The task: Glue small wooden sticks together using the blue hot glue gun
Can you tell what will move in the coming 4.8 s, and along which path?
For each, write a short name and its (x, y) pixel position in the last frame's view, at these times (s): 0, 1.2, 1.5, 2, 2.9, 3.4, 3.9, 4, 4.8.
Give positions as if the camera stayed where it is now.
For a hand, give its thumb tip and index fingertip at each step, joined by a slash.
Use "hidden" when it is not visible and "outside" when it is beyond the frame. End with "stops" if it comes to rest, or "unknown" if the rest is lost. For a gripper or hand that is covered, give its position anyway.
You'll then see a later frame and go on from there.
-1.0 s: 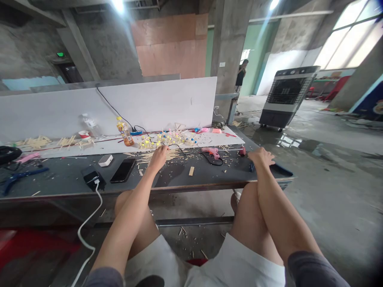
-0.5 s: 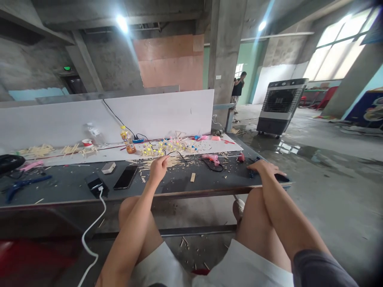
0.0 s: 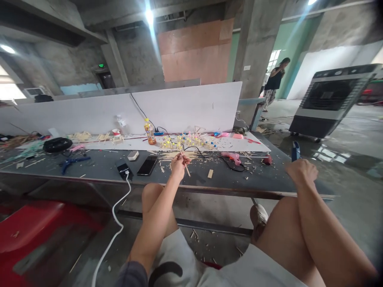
thin wooden stick: (186, 163) (198, 168) (192, 167) (192, 167) (192, 168) (195, 167) (191, 171) (191, 171) (192, 175)
left hand: (184, 154)/(184, 153) (198, 164)/(195, 165) (197, 164)/(196, 165) (199, 165)/(199, 166) (201, 165)/(200, 166) (205, 168)/(207, 174) (202, 169)/(202, 173) (202, 169)/(201, 173) (200, 170)/(199, 179)

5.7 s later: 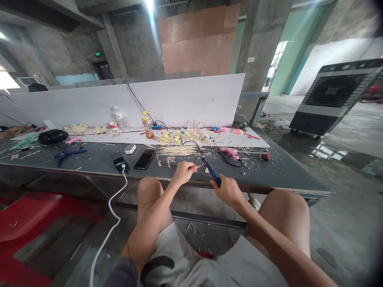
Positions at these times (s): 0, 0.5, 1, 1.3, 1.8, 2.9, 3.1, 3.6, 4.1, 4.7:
blue plier-like hand tool: (212, 173) (213, 174) (213, 173) (213, 172) (213, 174) (227, 166) (216, 170) (215, 170) (215, 170) (219, 165)
thin wooden stick: (189, 171) (188, 173) (188, 172) (190, 173) (190, 174) (194, 178) stops
right hand: (213, 181)/(216, 182) (213, 182)/(218, 183) (212, 180)/(217, 182) (214, 181)/(218, 182) (215, 182)/(218, 181) (219, 172)/(222, 179) (217, 177)/(217, 178) (221, 180)/(222, 176) (222, 180)/(224, 179) (222, 175)/(225, 176)

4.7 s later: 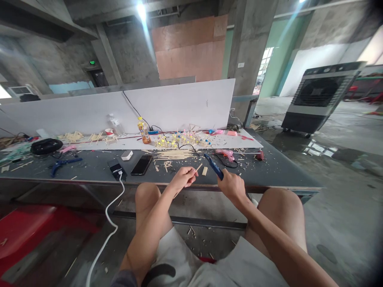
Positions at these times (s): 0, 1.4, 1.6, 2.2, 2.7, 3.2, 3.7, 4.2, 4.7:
blue plier-like hand tool: (215, 167) (209, 174) (209, 175) (209, 176) stops
thin wooden stick: (188, 181) (185, 175) (184, 175) (184, 176) (183, 176) (180, 177) (181, 181) stops
right hand: (219, 177)/(222, 178) (210, 184)/(212, 186) stops

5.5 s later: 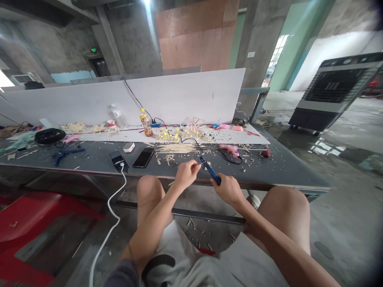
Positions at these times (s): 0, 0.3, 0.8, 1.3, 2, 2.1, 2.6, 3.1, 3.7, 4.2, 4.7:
blue plier-like hand tool: (211, 171) (212, 172) (215, 167) (216, 168) (217, 168) (217, 168) (219, 167) (213, 171) stops
thin wooden stick: (185, 175) (185, 174) (193, 176) (195, 178) (190, 155) (190, 155) (194, 155) (212, 157) stops
left hand: (199, 165)/(198, 171) (198, 165)/(199, 172) (204, 165)/(204, 172) (204, 165)/(207, 162) (178, 151)/(174, 154) (178, 152)/(174, 154) (183, 153)/(178, 155) (200, 161)/(199, 162) stops
right hand: (213, 180)/(216, 182) (213, 180)/(216, 182) (214, 176)/(217, 181) (214, 177)/(217, 183) (212, 177)/(214, 182) (212, 176)/(214, 182) (214, 175)/(214, 179) (210, 180)/(211, 184) (209, 182)/(209, 185) (210, 181)/(211, 184) (211, 181)/(212, 183)

